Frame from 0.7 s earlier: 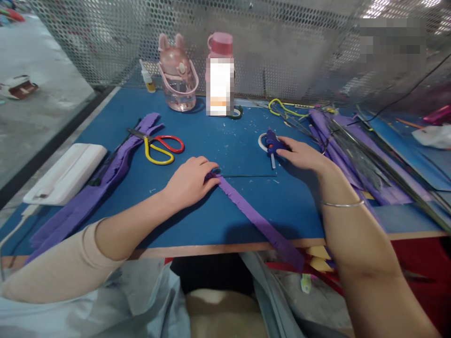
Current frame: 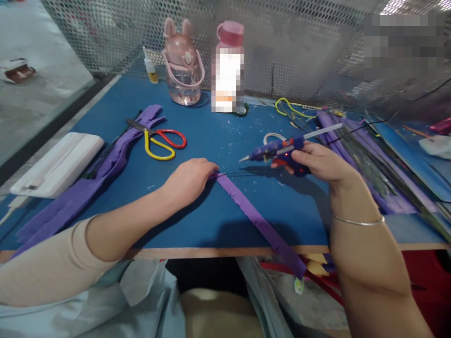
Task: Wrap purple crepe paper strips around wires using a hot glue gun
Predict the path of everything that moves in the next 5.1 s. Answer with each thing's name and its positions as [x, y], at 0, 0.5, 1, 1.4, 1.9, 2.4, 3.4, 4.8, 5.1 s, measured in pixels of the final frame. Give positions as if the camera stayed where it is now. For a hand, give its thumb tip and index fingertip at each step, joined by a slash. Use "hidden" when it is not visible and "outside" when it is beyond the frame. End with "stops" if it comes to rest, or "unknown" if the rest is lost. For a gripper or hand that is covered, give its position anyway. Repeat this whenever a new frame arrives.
blue hot glue gun: [278, 152] [257, 165] [259, 166] [259, 165] [273, 159] [283, 143] [292, 140] stops
purple crepe paper strip on a wire: [255, 218] [258, 220] [258, 221] [258, 221] [257, 220] [257, 215] [267, 214] [268, 218] [267, 219]
left hand: [211, 171]/[217, 172] [216, 176]/[220, 175] [216, 176]/[220, 176] [217, 176]/[220, 176] [216, 175]/[221, 172] [216, 170]/[218, 167] [228, 171]/[229, 182] [232, 175]/[232, 180] [231, 177]/[231, 181]
right hand: [287, 152]/[275, 160] [263, 169]/[262, 180] [262, 173]/[273, 182] [261, 172]/[273, 182] [276, 165]/[278, 176] [283, 154]/[280, 137] [243, 193]/[234, 182] [241, 197]/[231, 188] [242, 196]/[231, 185]

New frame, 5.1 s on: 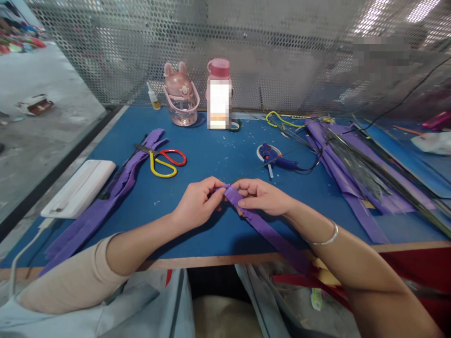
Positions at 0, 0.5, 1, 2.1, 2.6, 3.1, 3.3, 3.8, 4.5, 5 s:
blue hot glue gun: [271, 156] [271, 156] [271, 156] [271, 156] [271, 156] [271, 156] [271, 156] [271, 156] [249, 182] [250, 183]
purple crepe paper strip on a wire: [261, 225] [260, 225] [258, 232] [250, 237] [251, 230] [246, 230] [245, 232] [244, 234] [247, 238] [247, 240]
left hand: [226, 189]/[227, 192] [223, 191]/[230, 184] [231, 193]/[233, 199] [231, 193]/[229, 214] [232, 193]/[228, 203] [218, 183]/[227, 192] [214, 185]/[219, 188] [215, 181]/[217, 180] [216, 187]/[215, 189] [216, 187]/[216, 190]
right hand: [236, 206]/[227, 197] [240, 205]/[230, 198] [228, 202]/[233, 192] [233, 200]/[234, 199] [232, 195]/[235, 193] [238, 194]/[231, 179] [274, 154]/[272, 145] [279, 166]/[271, 151] [254, 187]/[246, 184] [252, 188]/[248, 188]

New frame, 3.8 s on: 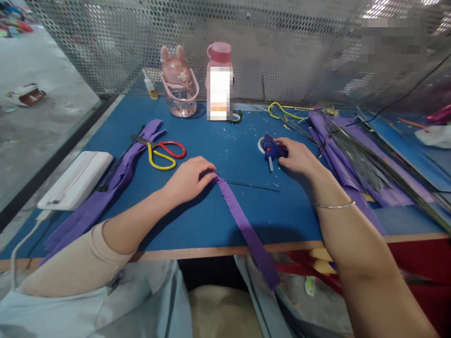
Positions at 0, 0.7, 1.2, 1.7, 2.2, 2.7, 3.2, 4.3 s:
blue hot glue gun: [273, 148] [250, 174] [252, 175] [250, 174] [256, 177] [281, 134] [273, 145] [274, 145]
purple crepe paper strip on a wire: [244, 226] [247, 229] [247, 231] [247, 230] [247, 231] [245, 228] [244, 220] [246, 212]
left hand: [215, 173]/[216, 173] [216, 180]/[215, 182] [216, 180]/[216, 183] [215, 180]/[215, 183] [216, 180]/[215, 183] [215, 181]/[215, 182] [213, 181]/[221, 177] [213, 180]/[220, 178]
right hand: [280, 159]/[272, 143] [255, 180]/[247, 177] [253, 180]/[249, 181] [253, 181]/[248, 183] [259, 185]/[250, 184] [280, 146]/[281, 119] [278, 152]/[277, 134] [282, 147]/[278, 153]

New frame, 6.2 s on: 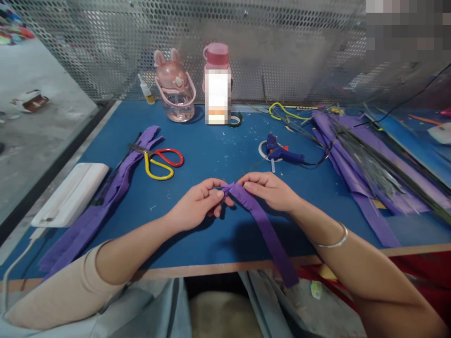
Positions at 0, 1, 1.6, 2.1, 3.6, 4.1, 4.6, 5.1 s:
blue hot glue gun: [276, 151] [276, 151] [276, 151] [276, 151] [276, 151] [274, 150] [260, 174] [254, 182]
purple crepe paper strip on a wire: [263, 224] [258, 234] [257, 236] [254, 237] [245, 241] [240, 236] stops
left hand: [229, 191]/[229, 190] [224, 206]/[230, 199] [229, 196]/[226, 207] [227, 205]/[228, 203] [215, 193]/[215, 192] [211, 180]/[215, 174] [215, 186]/[216, 188] [215, 186]/[216, 188]
right hand: [243, 184]/[235, 189] [232, 201]/[238, 197] [230, 199]/[233, 196] [231, 202]/[234, 198] [279, 153]/[277, 140] [282, 160]/[275, 144] [267, 183]/[266, 187] [259, 191]/[259, 195]

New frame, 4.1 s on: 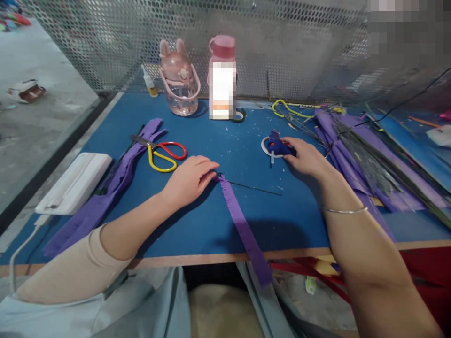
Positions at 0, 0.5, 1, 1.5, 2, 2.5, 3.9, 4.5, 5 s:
blue hot glue gun: [278, 146] [262, 168] [258, 175] [259, 176] [279, 148] [271, 153] stops
purple crepe paper strip on a wire: [243, 227] [243, 229] [243, 229] [243, 229] [241, 228] [252, 210] [260, 229] [242, 236] [252, 232]
left hand: [215, 173]/[219, 168] [218, 179]/[219, 181] [219, 179]/[219, 181] [219, 179]/[219, 181] [217, 179]/[219, 176] [219, 180]/[226, 183] [236, 194]/[235, 206] [233, 198]/[236, 199] [234, 193]/[234, 196]
right hand: [285, 156]/[278, 140] [271, 176]/[270, 181] [263, 184]/[262, 189] [263, 184]/[258, 187] [279, 159]/[268, 143] [278, 160]/[271, 139] [238, 193]/[237, 192] stops

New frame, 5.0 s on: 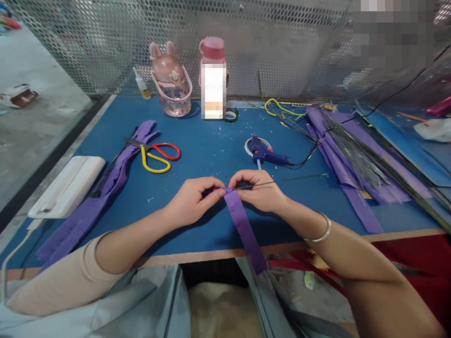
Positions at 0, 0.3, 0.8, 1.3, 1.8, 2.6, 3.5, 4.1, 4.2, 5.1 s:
blue hot glue gun: [262, 152] [262, 152] [263, 152] [269, 142] [241, 172] [240, 174] [263, 148] stops
purple crepe paper strip on a wire: [243, 228] [237, 231] [239, 223] [238, 219] [238, 219] [238, 221] [237, 220] [247, 220] [247, 221] [247, 227]
left hand: [226, 191]/[226, 194] [224, 195]/[224, 195] [214, 185]/[213, 184] [210, 182]/[212, 182] [211, 183]/[211, 183] [211, 183]/[211, 184] [211, 182]/[211, 181] [220, 184]/[217, 198] [224, 187]/[218, 200] [226, 192]/[222, 213]
right hand: [228, 193]/[229, 191] [229, 192]/[229, 193] [273, 162]/[266, 145] [273, 153]/[266, 146] [252, 176]/[251, 181] [250, 179]/[245, 178] [264, 157]/[257, 137] [266, 157]/[263, 134] [256, 160]/[250, 153] [231, 197]/[229, 196]

